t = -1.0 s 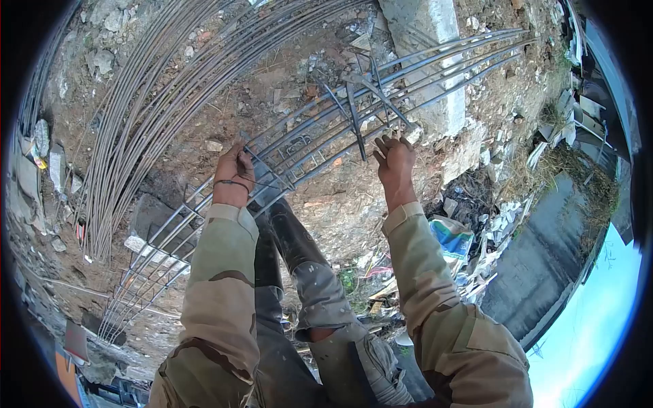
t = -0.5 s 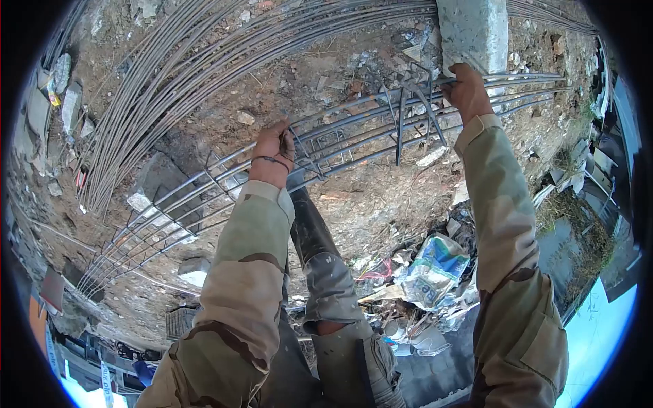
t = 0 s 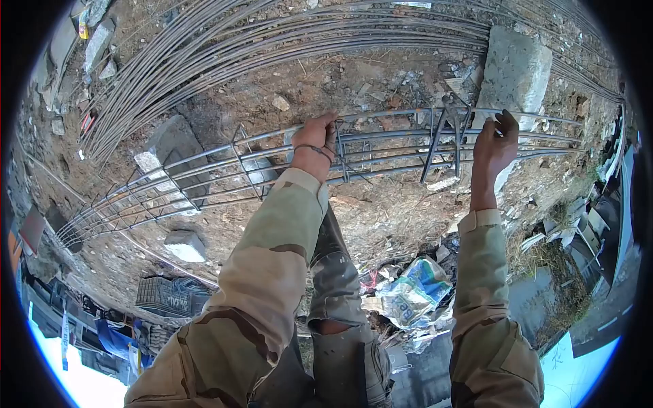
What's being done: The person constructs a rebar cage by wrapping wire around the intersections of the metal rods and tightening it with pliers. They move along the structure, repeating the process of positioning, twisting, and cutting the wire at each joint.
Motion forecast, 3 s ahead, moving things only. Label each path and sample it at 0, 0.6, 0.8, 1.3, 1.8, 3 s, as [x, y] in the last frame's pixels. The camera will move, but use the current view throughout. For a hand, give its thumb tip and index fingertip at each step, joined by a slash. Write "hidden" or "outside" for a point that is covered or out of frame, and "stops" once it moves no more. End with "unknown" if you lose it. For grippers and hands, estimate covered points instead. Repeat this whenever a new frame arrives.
thin tie wire: hidden [333, 126] [334, 126] [340, 121] [339, 119] [337, 109]
left hand: [333, 108]/[332, 111] [331, 108]/[328, 114] [334, 109]/[328, 114] [335, 109]/[327, 116] [335, 110]/[328, 119] [312, 68]/[319, 69]
right hand: [492, 119]/[497, 113] [345, 124]/[335, 116] [345, 133]/[336, 124] [347, 134]/[347, 128] [347, 113]/[340, 102] [341, 117]/[337, 110]

